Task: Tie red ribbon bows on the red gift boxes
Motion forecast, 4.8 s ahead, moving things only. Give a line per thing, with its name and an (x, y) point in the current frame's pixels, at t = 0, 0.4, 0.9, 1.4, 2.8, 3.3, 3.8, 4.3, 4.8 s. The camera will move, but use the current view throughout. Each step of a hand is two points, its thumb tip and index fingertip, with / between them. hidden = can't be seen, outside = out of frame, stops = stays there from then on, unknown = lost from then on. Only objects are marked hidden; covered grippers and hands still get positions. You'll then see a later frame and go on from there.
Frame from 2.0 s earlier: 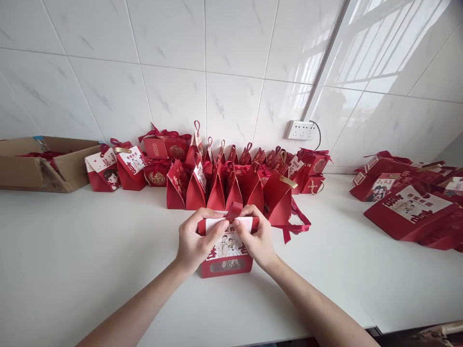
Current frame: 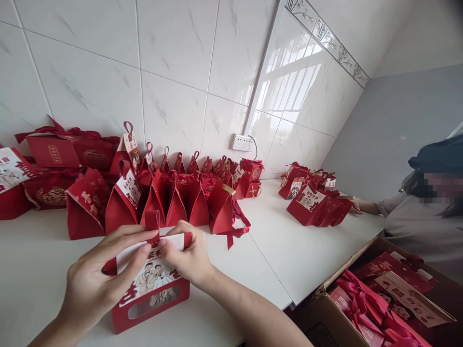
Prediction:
red gift box with window and ribbon loop: (150, 281) (150, 281) (149, 283) (160, 269) (154, 285) (151, 287) (151, 285) (151, 285) (154, 283)
right hand: (158, 243)/(171, 248) (159, 242)/(170, 249) (164, 242)/(180, 211) (206, 235)/(200, 221) (165, 244)/(163, 250) stops

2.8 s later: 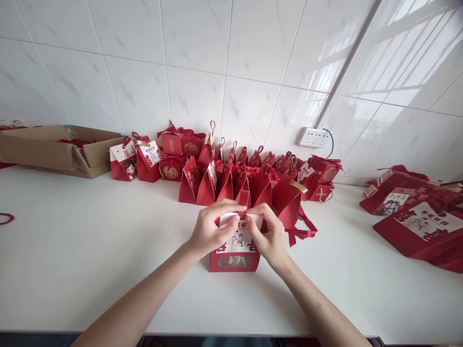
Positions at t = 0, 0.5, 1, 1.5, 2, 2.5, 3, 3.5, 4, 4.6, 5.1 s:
red gift box with window and ribbon loop: (235, 244) (235, 245) (237, 243) (238, 243) (238, 242) (238, 244) (238, 244) (237, 244) (238, 244) (255, 209) (253, 212)
left hand: (238, 215)/(248, 211) (238, 214)/(246, 210) (239, 214)/(243, 210) (240, 215)/(245, 209) (237, 214)/(244, 211) (239, 217)/(248, 211) (239, 215)/(247, 211) (239, 216)/(247, 212) (239, 216)/(245, 209) (241, 227)/(231, 201) (241, 231)/(226, 194)
right hand: (247, 216)/(245, 220) (246, 216)/(245, 218) (247, 215)/(245, 218) (247, 215)/(245, 218) (247, 216)/(245, 218) (246, 216)/(245, 220) (246, 216)/(246, 221) (248, 216)/(246, 220) (249, 219)/(247, 217) (275, 202)/(274, 198) (271, 205)/(271, 197)

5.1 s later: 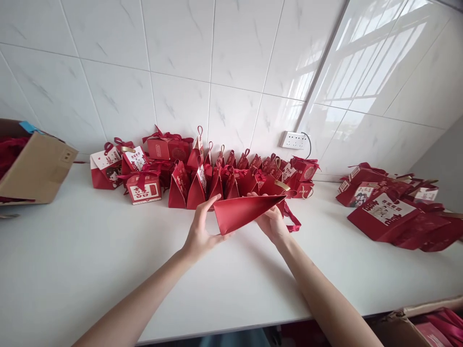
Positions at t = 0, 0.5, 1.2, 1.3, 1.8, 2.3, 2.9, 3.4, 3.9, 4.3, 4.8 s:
red gift box with window and ribbon loop: (242, 212) (240, 207) (249, 209) (251, 209) (271, 201) (278, 191) (342, 237) outside (460, 340) outside hidden
left hand: (233, 231)/(216, 196) (217, 205)/(218, 203) (235, 223)/(223, 191) (245, 229)/(224, 187) (264, 225)/(246, 181) (263, 191)/(260, 184) (314, 233)/(306, 221) outside/(406, 279) outside/(386, 275) outside/(446, 289) (457, 326)/(424, 300)
right hand: (259, 204)/(259, 197) (259, 200)/(254, 197) (268, 196)/(260, 197) (270, 195)/(261, 196) (278, 194)/(277, 191) (312, 186)/(294, 180) (389, 249)/(363, 244) (447, 342)/(462, 331) outside outside unknown

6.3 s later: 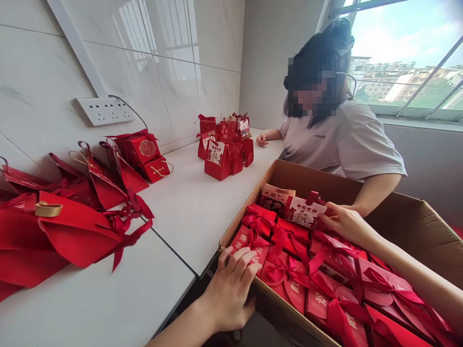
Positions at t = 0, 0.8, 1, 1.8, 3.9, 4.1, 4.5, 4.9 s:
red gift box with window and ribbon loop: (304, 216) (321, 222) (320, 226) hidden hidden (313, 199) (304, 196) (305, 192)
left hand: (254, 293)/(260, 267) (256, 285)/(262, 269) (255, 284)/(262, 269) (255, 287)/(262, 270) (257, 280)/(258, 268) (255, 272)/(258, 267) (255, 267)/(259, 267) (255, 266)/(259, 268)
right hand: (320, 214)/(321, 214) (328, 219)/(339, 208) (328, 219)/(342, 210) unknown

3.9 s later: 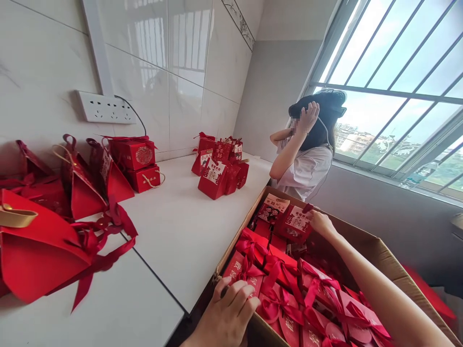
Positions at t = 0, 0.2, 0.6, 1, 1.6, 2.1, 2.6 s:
red gift box with window and ribbon loop: hidden (298, 227) (290, 223) stops
left hand: (254, 317)/(256, 302) (254, 307)/(256, 301) (254, 301)/(257, 300) stops

